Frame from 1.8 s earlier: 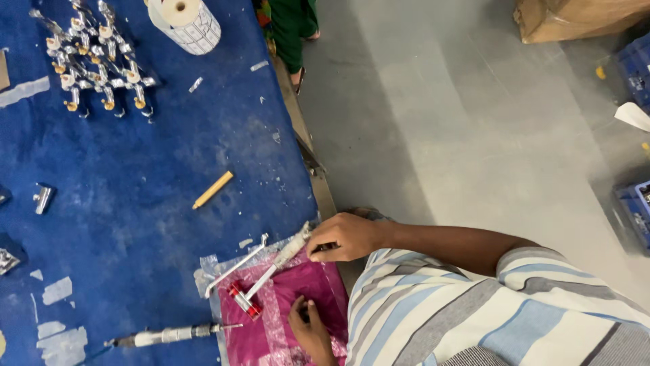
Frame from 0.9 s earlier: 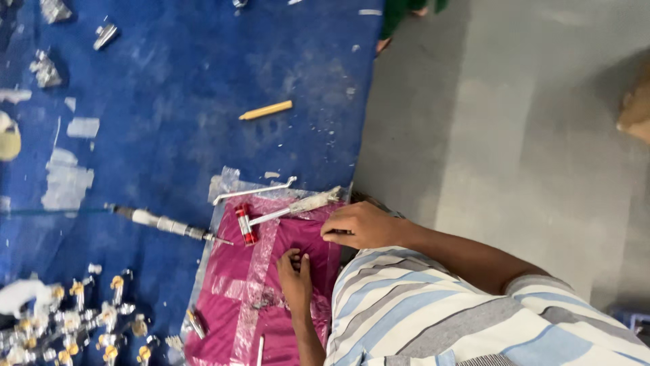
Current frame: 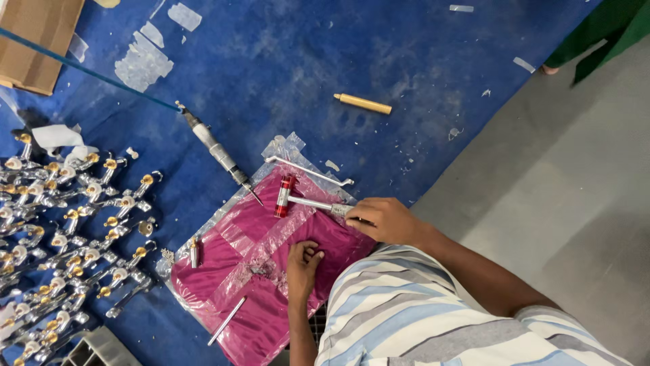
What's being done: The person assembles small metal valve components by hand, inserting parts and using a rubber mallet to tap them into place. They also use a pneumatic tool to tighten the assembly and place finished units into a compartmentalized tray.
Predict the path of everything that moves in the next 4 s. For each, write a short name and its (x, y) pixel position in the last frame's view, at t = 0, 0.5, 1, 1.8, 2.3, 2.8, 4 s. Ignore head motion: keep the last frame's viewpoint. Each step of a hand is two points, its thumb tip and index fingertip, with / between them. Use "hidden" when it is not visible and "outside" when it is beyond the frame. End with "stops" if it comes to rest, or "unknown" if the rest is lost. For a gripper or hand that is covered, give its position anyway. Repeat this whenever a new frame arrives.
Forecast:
left hand: (323, 255)/(316, 246) (323, 255)/(317, 247) (319, 253)/(313, 245) (288, 229)/(282, 224) (289, 198)/(281, 191) (300, 178)/(288, 171) (342, 301)/(340, 282)
right hand: (349, 224)/(349, 219) (357, 223)/(358, 217) (361, 225)/(362, 219) (368, 226)/(370, 219) (340, 282)/(342, 276) (336, 311)/(338, 301) (287, 301)/(286, 295)

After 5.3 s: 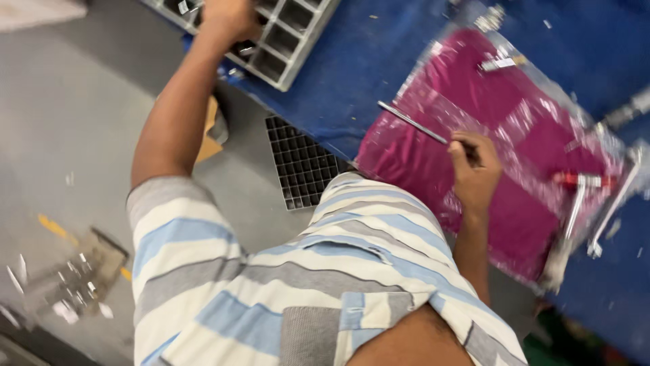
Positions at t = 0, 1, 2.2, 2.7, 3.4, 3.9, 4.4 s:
chrome valve body with brass stem: (500, 64) (484, 55) (548, 250) (537, 247) (517, 209) (505, 184) (528, 217)
chrome lever handle cap: hidden (446, 220) (566, 255) (552, 256) (523, 234) (553, 251) (542, 246)
left hand: (251, 29)/(247, 9) (492, 65)/(491, 52) (530, 245)/(548, 238) (520, 241)/(538, 234) (508, 198)/(511, 207) (498, 176)/(506, 178) (523, 220)/(527, 213)
right hand: (454, 142)/(456, 134) (460, 211)/(456, 201) (555, 254)/(554, 235) (544, 256)/(530, 236) (492, 230)/(522, 225) (523, 247)/(551, 238) (515, 243)/(542, 231)

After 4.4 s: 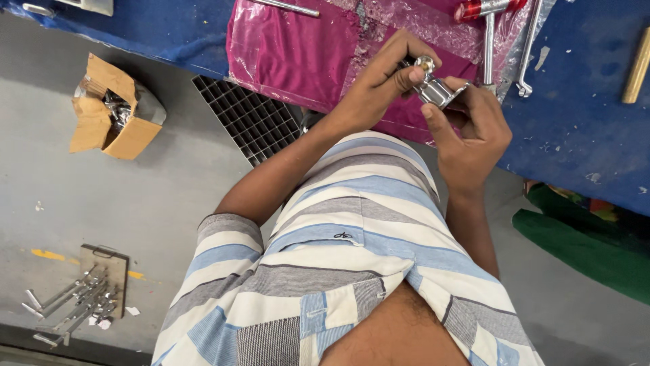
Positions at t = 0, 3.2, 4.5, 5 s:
steel ring spanner: (531, 36) (165, 25) (186, 50) (160, 39)
chrome lever handle cap: (439, 93) (457, 14) stops
left hand: (423, 74)/(433, 66) outside outside outside
right hand: (425, 106)/(450, 80) (195, 29)/(182, 21) (215, 49)/(205, 39) (189, 41)/(185, 34)

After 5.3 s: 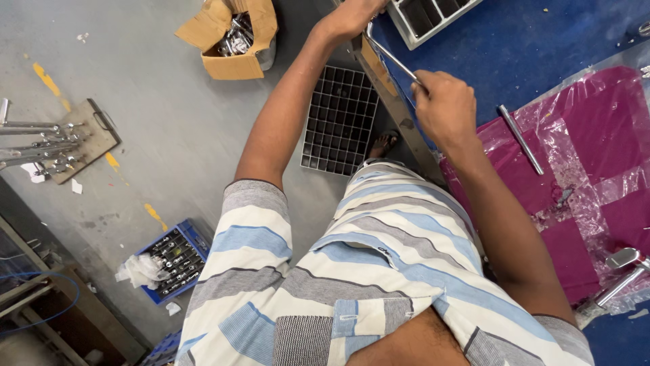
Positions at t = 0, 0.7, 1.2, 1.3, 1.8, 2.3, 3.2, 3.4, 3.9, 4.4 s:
steel ring spanner: (400, 65) (410, 58) (407, 58) (406, 60) (406, 55) (479, 156) outside stops
chrome valve body with brass stem: hidden hidden (386, 11) (386, 13) outside outside (498, 244) (516, 248) (524, 226) (558, 248)
chrome lever handle cap: (623, 257) (623, 257) (623, 257) (623, 257) (623, 257) (623, 257) (623, 257) (602, 241) (580, 301) (620, 317)
left hand: outside outside/(384, 8) (393, 15)/(385, 29) (393, 17)/(384, 31) outside/(388, 13) outside (495, 250)/(506, 239) (509, 258)/(525, 244) (522, 237)/(533, 225) (554, 258)/(559, 248)
right hand: (414, 84)/(413, 76) (423, 75)/(425, 65) (423, 85)/(432, 87) (419, 90)/(425, 85) (420, 77)/(423, 70) (494, 177)/(495, 163) (591, 249)/(621, 246) (569, 211)/(596, 207) (530, 274)/(546, 265) (536, 276)/(569, 274)

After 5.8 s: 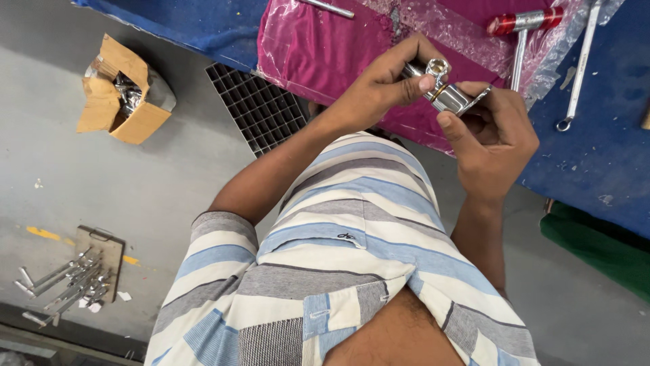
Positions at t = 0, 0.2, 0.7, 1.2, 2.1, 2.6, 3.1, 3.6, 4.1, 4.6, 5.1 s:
red-headed mallet: (518, 65) (518, 65) (518, 65) (518, 65) (518, 65) (518, 65) (518, 65) (518, 65) (493, 98) (480, 95) (505, 103)
chrome valve body with brass stem: (433, 71) (429, 77) (436, 84) (433, 59) (407, 53) (419, 52) (448, 66) (440, 55) (436, 59) (443, 56) (447, 43)
chrome lever handle cap: (454, 99) (449, 106) (459, 106) (439, 84) (423, 74) (439, 64) (461, 75) (443, 72) (444, 37) (454, 40) (444, 54)
left hand: (431, 81)/(435, 74) (431, 90)/(434, 82) (441, 96)/(434, 86) (432, 50)/(429, 64) (399, 45)/(411, 58) (413, 50)/(429, 51) (456, 64)/(463, 65) (444, 91)/(457, 61) (445, 70)/(453, 39) (448, 71)/(456, 47) (430, 52)/(453, 46)
right hand: (439, 111)/(464, 90) (435, 119)/(459, 99) (439, 118)/(460, 102) (422, 97)/(450, 74) (394, 92)/(421, 63) (431, 85)/(448, 51) (537, 39)/outside (491, 17)/outside (477, 128)/(473, 119) (458, 121)/(459, 107) (491, 116)/(498, 102)

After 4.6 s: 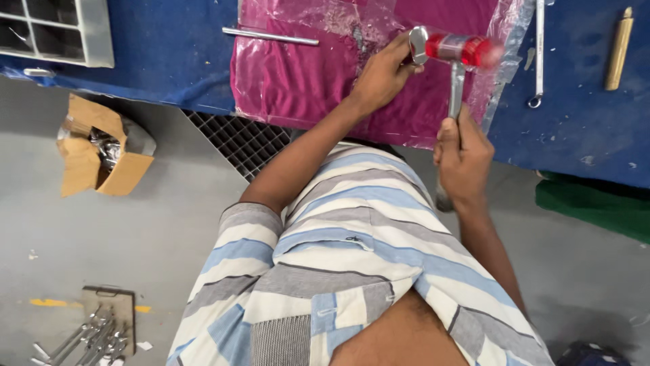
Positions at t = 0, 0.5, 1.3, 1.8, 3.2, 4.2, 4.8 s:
red-headed mallet: (456, 100) (478, 92) (479, 74) (479, 74) (426, 119) (454, 85) (438, 79)
chrome valve body with brass stem: (409, 56) (410, 41) (395, 46) (394, 42) (392, 57) (386, 60) (358, 44)
chrome lever handle cap: (418, 44) (409, 55) (392, 64) (391, 64) (392, 72) (387, 76) (357, 67)
thin steel rod: (270, 37) (270, 37) (270, 37) (292, 30) (376, 30) (395, 29) (278, 22)
left hand: (418, 68)/(420, 45) (396, 52)/(416, 43) (387, 56)/(394, 44) (306, 24)/(312, 24) (393, 32)/(398, 41) (384, 45)/(393, 39) (307, 35)/outside
right hand: (439, 118)/(436, 104) (467, 103)/(470, 89) (385, 78)/(399, 65) (386, 79)/(400, 67) (425, 136)/(422, 123) (444, 92)/(461, 75) (355, 69)/(363, 42)

